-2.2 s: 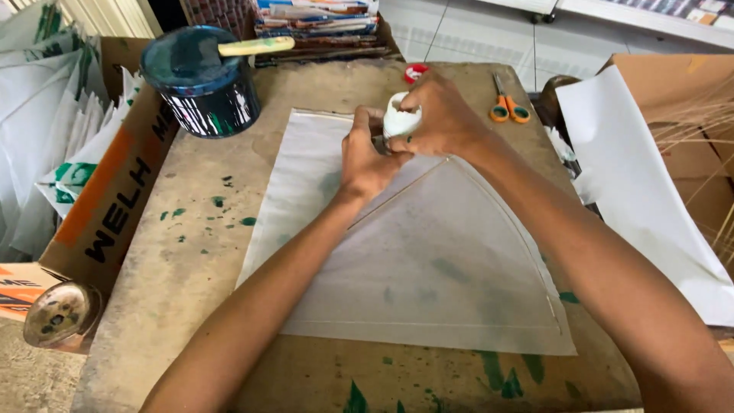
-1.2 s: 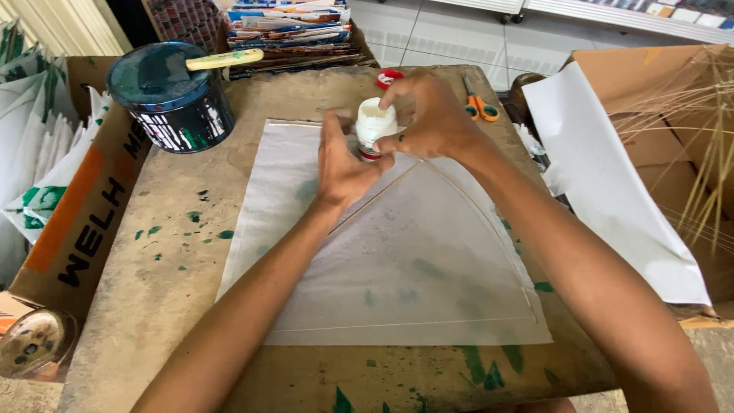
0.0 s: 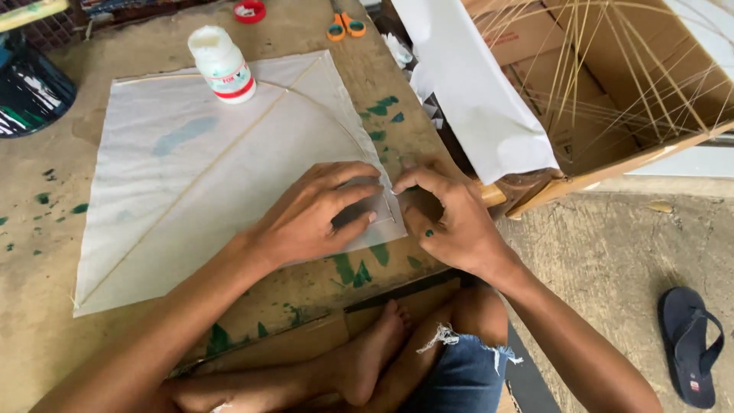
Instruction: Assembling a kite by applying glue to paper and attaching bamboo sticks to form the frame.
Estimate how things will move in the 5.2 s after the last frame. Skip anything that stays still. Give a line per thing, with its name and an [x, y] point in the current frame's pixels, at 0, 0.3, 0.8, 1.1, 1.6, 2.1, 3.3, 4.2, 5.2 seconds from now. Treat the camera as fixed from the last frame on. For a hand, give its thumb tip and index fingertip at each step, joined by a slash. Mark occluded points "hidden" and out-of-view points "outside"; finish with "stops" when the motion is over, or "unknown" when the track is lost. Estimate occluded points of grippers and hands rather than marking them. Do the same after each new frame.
left hand: [371, 212]/[381, 193] [375, 216]/[382, 191] [371, 216]/[379, 195] [369, 215]/[381, 193] [368, 216]/[379, 194] [370, 216]/[380, 194] [380, 224]/[382, 195] [385, 238]/[382, 197] [333, 145]/[327, 131]
right hand: [411, 202]/[391, 184] [411, 214]/[391, 199] [410, 214]/[387, 196] [410, 214]/[386, 194] [412, 221]/[385, 199] [424, 227]/[389, 207] [428, 238]/[397, 231] [448, 238]/[410, 227] [377, 145]/[371, 100]

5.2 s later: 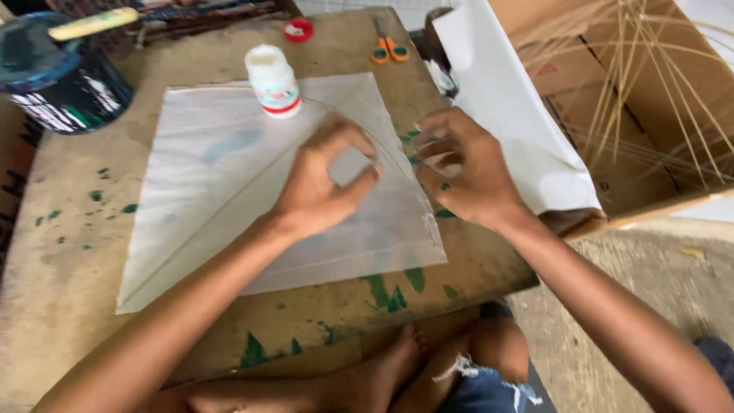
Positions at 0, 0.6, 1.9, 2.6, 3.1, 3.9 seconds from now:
white glue jar with red label: [273, 81] [276, 81] [328, 24] stops
white paper kite with bamboo frame: [275, 189] [275, 189] [275, 189] [288, 178] [284, 171] [261, 179]
left hand: [378, 167]/[375, 154] [285, 103]/[258, 71] [315, 49]/[315, 60] [332, 72]/[331, 71] [330, 62]/[330, 65] [296, 46]/[293, 48]
right hand: [421, 170]/[419, 127] [288, 113]/[298, 31] [365, 47]/[368, 0] [354, 69]/[343, 23] [353, 54]/[352, 16] [326, 66]/[341, 9]

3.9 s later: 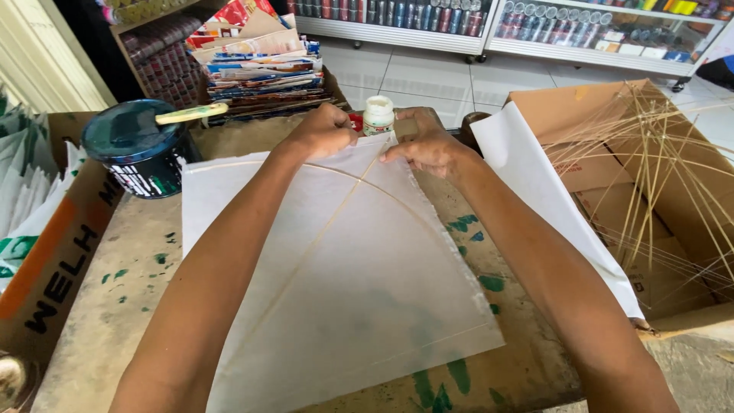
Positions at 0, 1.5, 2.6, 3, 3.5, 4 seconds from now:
white paper kite with bamboo frame: [325, 266] [271, 327] [233, 348] [246, 362] [240, 358] [233, 350]
left hand: [355, 142]/[351, 142] [253, 199]/[240, 185] [157, 241]/[161, 219] [234, 224]/[221, 215] [323, 222]/[314, 201] [305, 218]/[305, 213]
right hand: [381, 161]/[396, 115] [263, 212]/[249, 155] [230, 233]/[197, 182] [295, 203]/[275, 163] [354, 212]/[339, 186] [354, 206]/[340, 184]

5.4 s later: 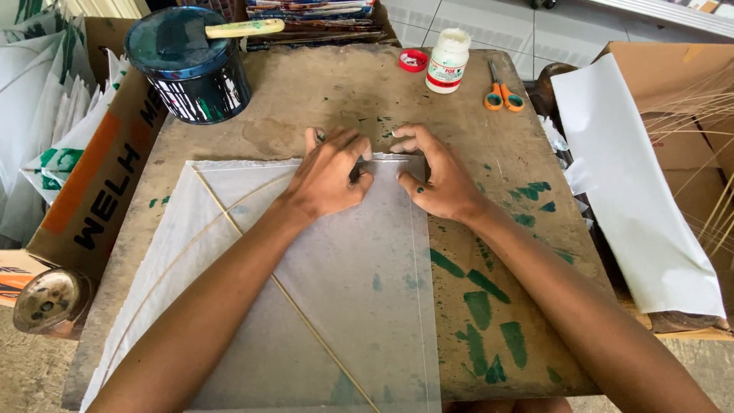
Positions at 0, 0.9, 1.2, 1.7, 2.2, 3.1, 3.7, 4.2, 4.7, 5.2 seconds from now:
left hand: [362, 171]/[362, 164] [363, 164]/[366, 157] [365, 161]/[371, 150] [366, 159]/[374, 148] [366, 162]/[374, 152] [368, 170]/[374, 165] [372, 164]/[373, 159] [374, 168]/[366, 164] [375, 169]/[373, 162] [378, 172]/[378, 165]
right hand: [400, 175]/[393, 134] [404, 167]/[399, 126] [404, 166]/[399, 127] [404, 163]/[400, 129] [410, 164]/[401, 130] [422, 157]/[406, 128] [405, 166]/[400, 136] [410, 169]/[402, 142] [411, 168]/[402, 141] [406, 171]/[399, 143]

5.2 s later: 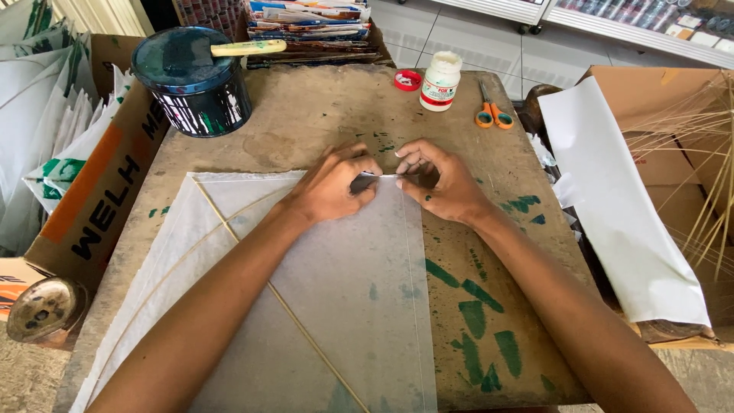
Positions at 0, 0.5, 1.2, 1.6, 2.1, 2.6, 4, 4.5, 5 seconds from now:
left hand: [376, 185]/[376, 178] [379, 192]/[374, 181] [377, 192]/[374, 183] [378, 192]/[375, 182] [377, 193]/[382, 191] [379, 195]/[384, 192] [378, 193]/[387, 186] stops
right hand: [403, 185]/[396, 157] [400, 184]/[395, 156] [400, 185]/[394, 161] [399, 185]/[391, 162] [400, 184]/[392, 155] [400, 186]/[393, 152] [425, 184]/[401, 148] stops

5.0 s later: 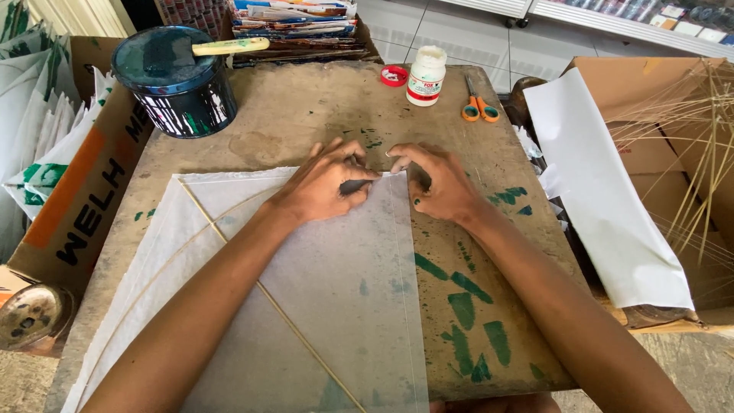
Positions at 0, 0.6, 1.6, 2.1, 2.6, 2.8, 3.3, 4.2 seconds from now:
left hand: [366, 190]/[376, 182] [365, 189]/[374, 183] [339, 187]/[341, 178] [332, 186]/[329, 174] [301, 172]/[302, 167] [296, 172]/[297, 169] [298, 176]/[296, 167] [294, 185]/[291, 175]
right hand: [414, 180]/[386, 144] [430, 178]/[402, 145] [376, 187]/[359, 154] [359, 191]/[340, 148] [346, 182]/[334, 143] [336, 180]/[321, 142] [327, 179]/[311, 139] [340, 183]/[322, 146]

